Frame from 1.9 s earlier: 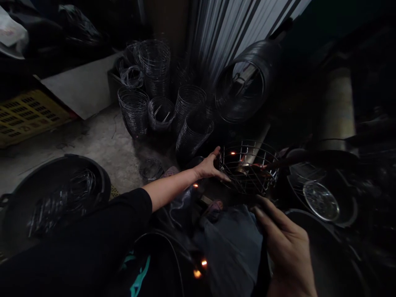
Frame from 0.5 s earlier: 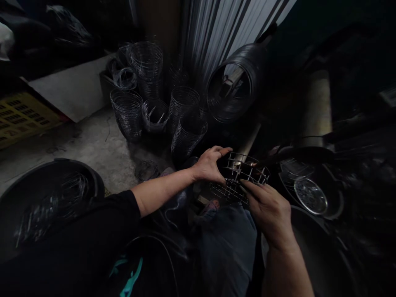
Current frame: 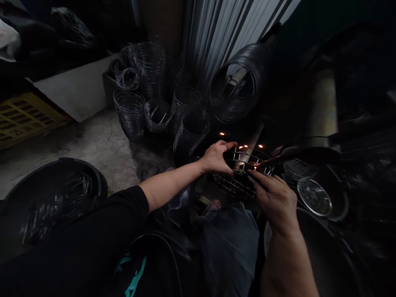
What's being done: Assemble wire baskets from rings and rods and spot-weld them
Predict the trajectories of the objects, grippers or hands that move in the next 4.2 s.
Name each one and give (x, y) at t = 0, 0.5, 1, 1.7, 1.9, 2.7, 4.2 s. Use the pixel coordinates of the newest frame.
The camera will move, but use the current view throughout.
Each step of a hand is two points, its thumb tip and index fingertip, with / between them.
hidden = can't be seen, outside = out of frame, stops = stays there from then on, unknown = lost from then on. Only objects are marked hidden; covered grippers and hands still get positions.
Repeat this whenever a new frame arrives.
round wire basket: (243, 172) (243, 166) (227, 193) (243, 184) (246, 179) (246, 168) (234, 194)
left hand: (234, 175)/(237, 144) (229, 175)/(224, 138) (214, 203)/(222, 163) (232, 193)/(237, 154) (235, 187)/(239, 150) (242, 171)/(241, 141) (222, 205)/(230, 166)
right hand: (254, 176)/(249, 171) (258, 197)/(258, 188) (223, 216)/(215, 210) (243, 195)/(237, 188) (247, 188)/(242, 183) (267, 186)/(272, 175) (232, 209)/(226, 198)

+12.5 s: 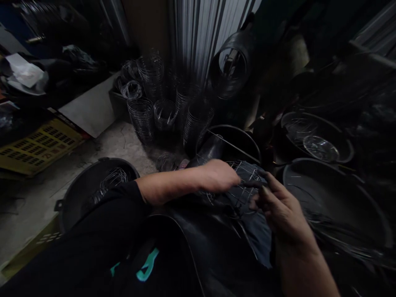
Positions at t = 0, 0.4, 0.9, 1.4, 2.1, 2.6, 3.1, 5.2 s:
round wire basket frame: (238, 186) (238, 188) (238, 186) (240, 188) (240, 185) (238, 186) (235, 185) (232, 174)
thin wire ring: (228, 152) (240, 187) (240, 183) (243, 187) (244, 182) (240, 184) (237, 183) (233, 172)
left hand: (228, 186)/(236, 187) (234, 165)/(246, 149) (223, 163)/(229, 153) (233, 164)/(238, 151) (232, 162)/(243, 146) (230, 165)/(240, 153) (228, 162)/(230, 156) (214, 127)/(221, 118)
right hand: (263, 188)/(262, 173) (272, 194)/(270, 185) (263, 190)/(272, 179) unknown

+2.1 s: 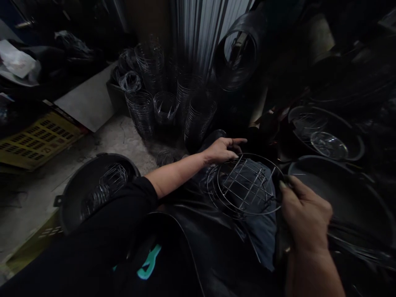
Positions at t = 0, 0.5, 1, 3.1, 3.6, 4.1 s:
round wire basket frame: (244, 186) (242, 186) (239, 185) (236, 174) (239, 179) (238, 180)
thin wire ring: (250, 184) (245, 185) (241, 184) (237, 172) (242, 176) (241, 178)
left hand: (236, 160)/(247, 142) (233, 162)/(244, 150) (231, 160)/(233, 153) (217, 122)/(225, 112) (222, 154)/(226, 147) (224, 160)/(232, 147)
right hand: (280, 184)/(280, 176) (267, 187)/(273, 184) (263, 193)/(271, 185) unknown

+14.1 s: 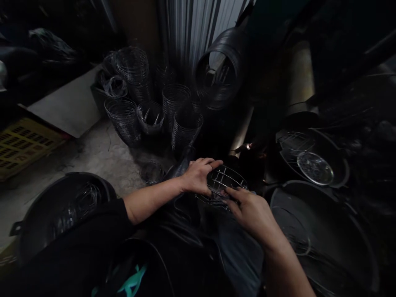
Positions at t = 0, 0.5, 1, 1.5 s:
round wire basket frame: (225, 186) (230, 176) (236, 166) (240, 158)
left hand: (218, 198)/(223, 162) (225, 190)/(227, 154) (231, 180)/(231, 143) (232, 169)/(232, 135)
right hand: (227, 198)/(222, 189) (235, 191)/(226, 184) (240, 179)/(233, 174) (243, 167)/(238, 163)

